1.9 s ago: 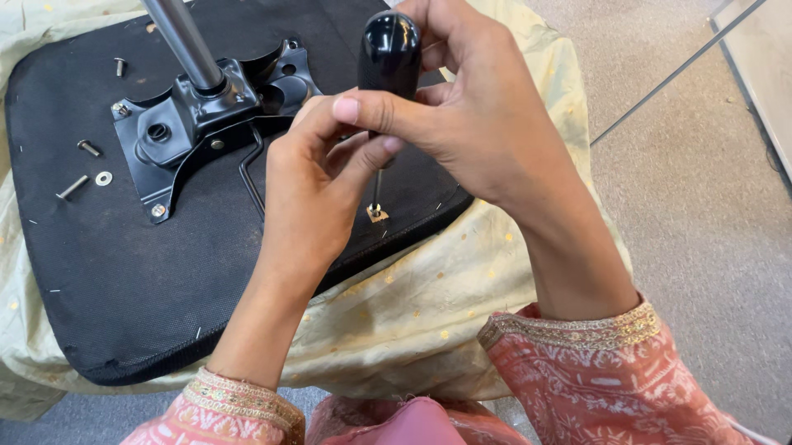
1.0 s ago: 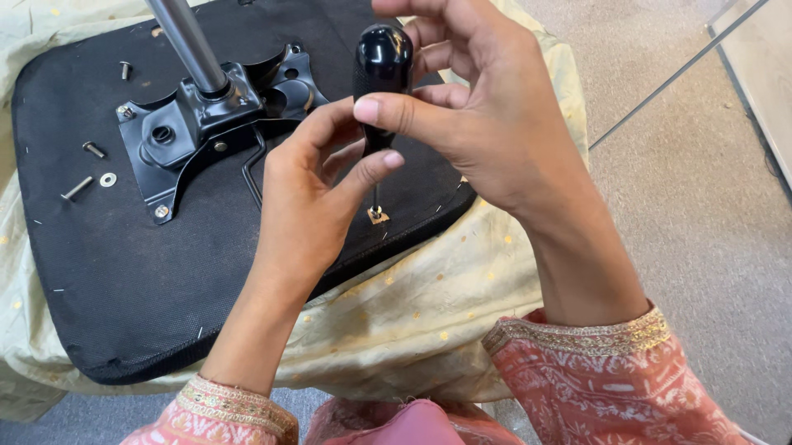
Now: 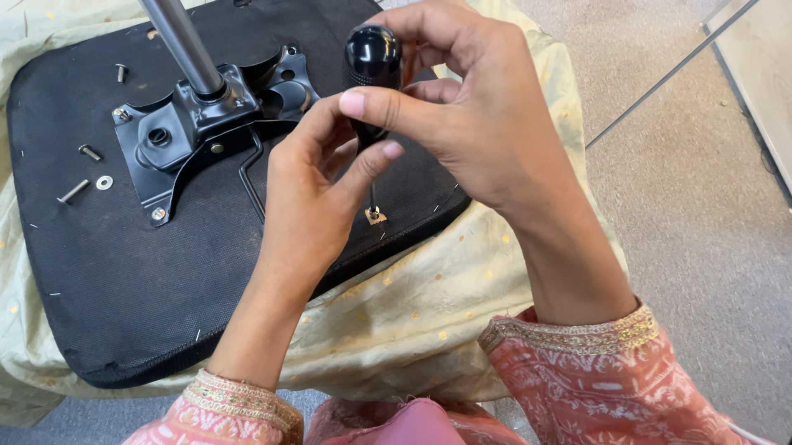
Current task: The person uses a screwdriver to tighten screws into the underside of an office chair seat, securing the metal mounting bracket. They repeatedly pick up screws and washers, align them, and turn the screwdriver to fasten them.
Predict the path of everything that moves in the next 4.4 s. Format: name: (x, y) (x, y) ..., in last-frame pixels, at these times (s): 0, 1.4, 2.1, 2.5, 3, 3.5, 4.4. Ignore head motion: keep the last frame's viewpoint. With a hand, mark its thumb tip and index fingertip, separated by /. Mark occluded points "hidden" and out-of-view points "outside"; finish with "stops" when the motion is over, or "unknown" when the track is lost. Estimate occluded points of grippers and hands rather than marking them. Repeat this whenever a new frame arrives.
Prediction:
left hand: (399, 149)/(381, 104) (365, 143)/(359, 105) (390, 156)/(375, 105) (395, 153)/(376, 93) (392, 146)/(375, 94) (381, 146)/(365, 91) (373, 140)/(356, 82)
right hand: (359, 107)/(366, 36) (373, 114)/(358, 19) (354, 114)/(370, 41) (362, 111)/(355, 31) (367, 112)/(361, 11) (373, 108)/outside (370, 117)/outside

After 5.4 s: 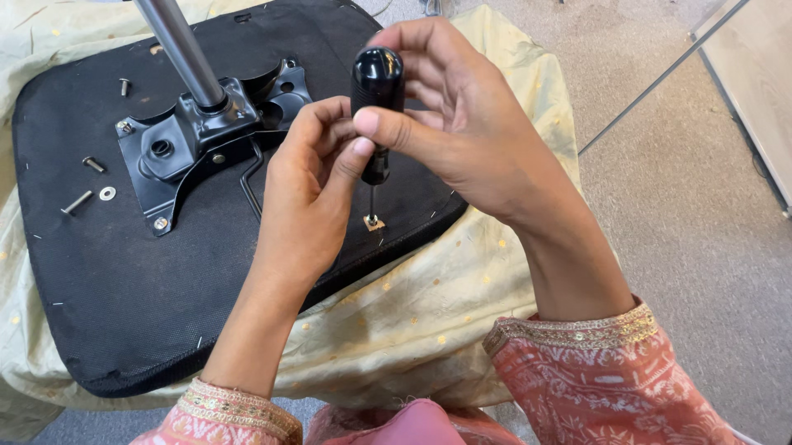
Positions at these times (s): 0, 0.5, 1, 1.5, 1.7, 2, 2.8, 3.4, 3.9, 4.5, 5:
black-handled screwdriver: (376, 101) (374, 104) (375, 105) (373, 110) (363, 115) (375, 117) (372, 116) (390, 119) (377, 118) (361, 121) (368, 124)
left hand: (373, 140)/(366, 102) (377, 145)/(358, 96) (371, 142)/(367, 105) (381, 152)/(373, 107) (367, 140)/(357, 101) (384, 157)/(371, 100) (367, 146)/(359, 114) (384, 156)/(378, 125) (368, 148)/(378, 123) (363, 148)/(370, 113) (379, 160)/(360, 129)
right hand: (363, 133)/(374, 53) (356, 129)/(366, 62) (356, 131)/(364, 56) (358, 137)/(370, 55) (378, 128)/(366, 48) (356, 140)/(362, 69) (379, 138)/(360, 62) (353, 148)/(388, 83) (383, 139)/(355, 64) (373, 137)/(346, 60) (342, 146)/(360, 84)

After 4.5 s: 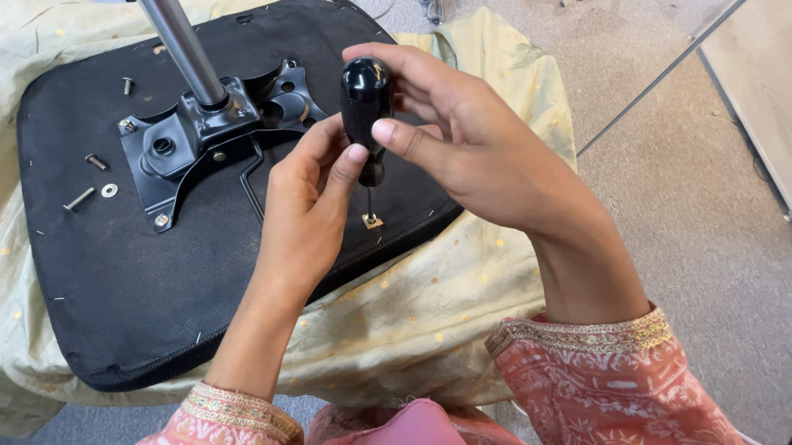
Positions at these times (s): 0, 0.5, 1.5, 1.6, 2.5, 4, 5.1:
left hand: (365, 148)/(372, 113) (381, 161)/(362, 129) (363, 159)/(366, 131) (362, 154)/(368, 139) (386, 168)/(369, 131) (372, 158)/(375, 125) (370, 154)/(378, 126)
right hand: (375, 137)/(349, 61) (344, 146)/(363, 84) (357, 140)/(334, 63) (365, 133)/(341, 62) (352, 145)/(362, 86) (371, 136)/(357, 69) (377, 151)/(360, 86)

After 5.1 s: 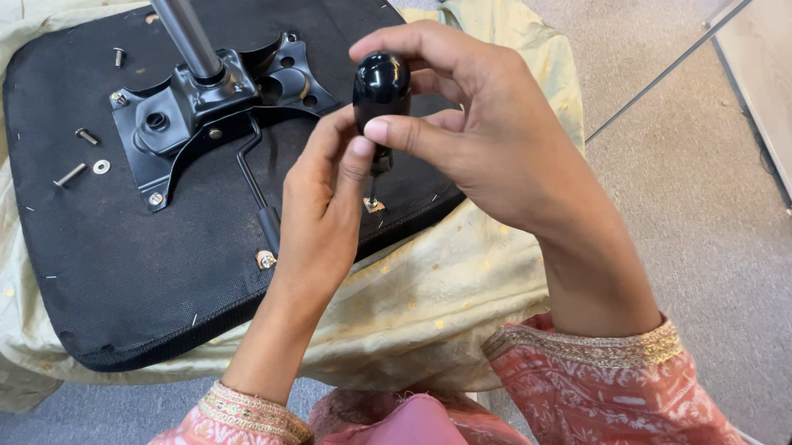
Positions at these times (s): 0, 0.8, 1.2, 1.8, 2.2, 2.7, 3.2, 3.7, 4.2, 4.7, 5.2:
black-handled screwdriver: (379, 109) (379, 113) (364, 100) (366, 112) (378, 101) (374, 120) (372, 122) (375, 109) (381, 106) (385, 101) (376, 97)
left hand: (370, 138)/(379, 108) (394, 155)/(383, 118) (373, 155)/(362, 107) (372, 144)/(354, 98) (378, 147)/(351, 102) (390, 160)/(371, 103) (389, 162)/(378, 112) (383, 154)/(375, 113) (393, 164)/(377, 99) (394, 168)/(382, 102) (378, 154)/(370, 105)
right hand: (379, 135)/(361, 62) (343, 134)/(365, 71) (371, 117)/(340, 50) (382, 116)/(341, 48) (349, 124)/(347, 48) (348, 139)/(360, 79) (349, 141)/(363, 70) (346, 128)/(385, 71) (357, 122)/(392, 60) (352, 120)/(383, 68) (374, 116)/(368, 53)

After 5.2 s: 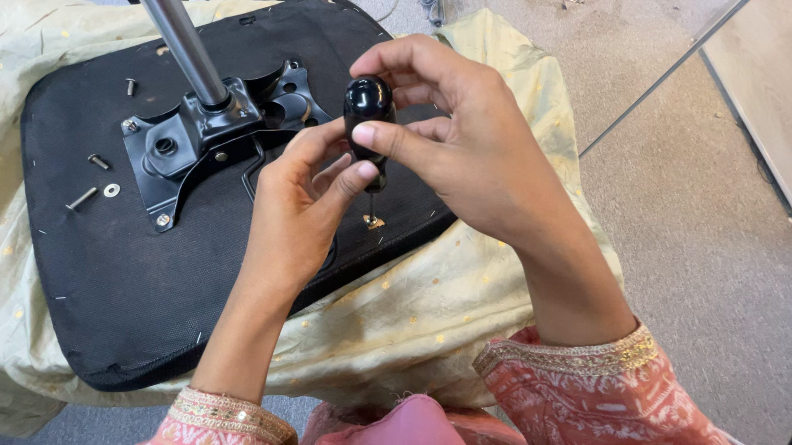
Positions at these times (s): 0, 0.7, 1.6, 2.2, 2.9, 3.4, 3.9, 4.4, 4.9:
left hand: (373, 169)/(364, 123) (380, 163)/(374, 121) (373, 157)/(363, 118) (371, 157)/(361, 112) (384, 166)/(369, 121) (374, 159)/(361, 112) (368, 153)/(364, 115) (377, 165)/(365, 120) (382, 160)/(376, 145)
right hand: (367, 134)/(360, 76) (343, 129)/(368, 78) (374, 131)/(356, 75) (370, 134)/(348, 74) (372, 133)/(362, 72) (370, 131)/(357, 77) (367, 127)/(349, 69) (341, 132)/(340, 84) (323, 131)/(382, 91)

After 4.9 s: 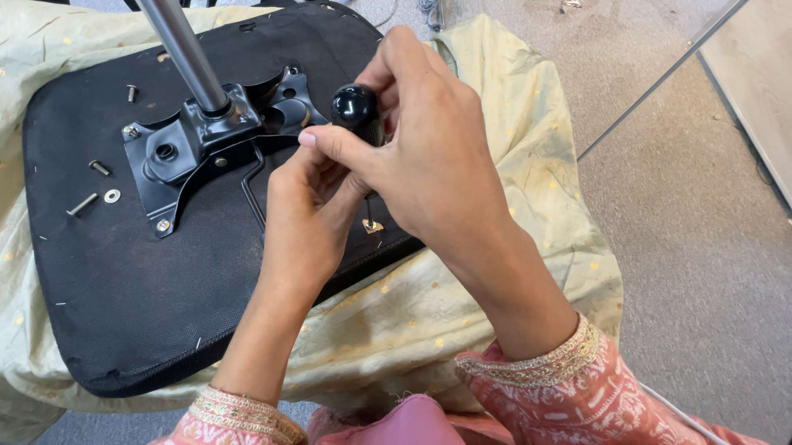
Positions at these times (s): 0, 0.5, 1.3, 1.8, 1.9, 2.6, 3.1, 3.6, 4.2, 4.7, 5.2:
black-handled screwdriver: (359, 122) (336, 128) (341, 124) (361, 123) (356, 125) (342, 129) (344, 127) (344, 115) (338, 116) (342, 123) (363, 124)
left hand: (376, 163)/(371, 148) (362, 164)/(359, 135) (363, 164)/(351, 148) (357, 157)/(356, 114) (354, 157)/(353, 115) (371, 168)/(354, 135) (364, 168)/(357, 146) (354, 169)/(355, 159) (356, 169)/(358, 146) (365, 161)/(365, 139) (354, 177)/(349, 178)
right hand: (315, 136)/(374, 96) (340, 145)/(301, 76) (327, 140)/(326, 80) (320, 135)/(364, 84) (325, 137)/(343, 77) (330, 143)/(310, 80) (326, 145)/(312, 78) (311, 125)/(333, 69) (333, 139)/(302, 67) (315, 144)/(335, 79) (318, 130)/(375, 86)

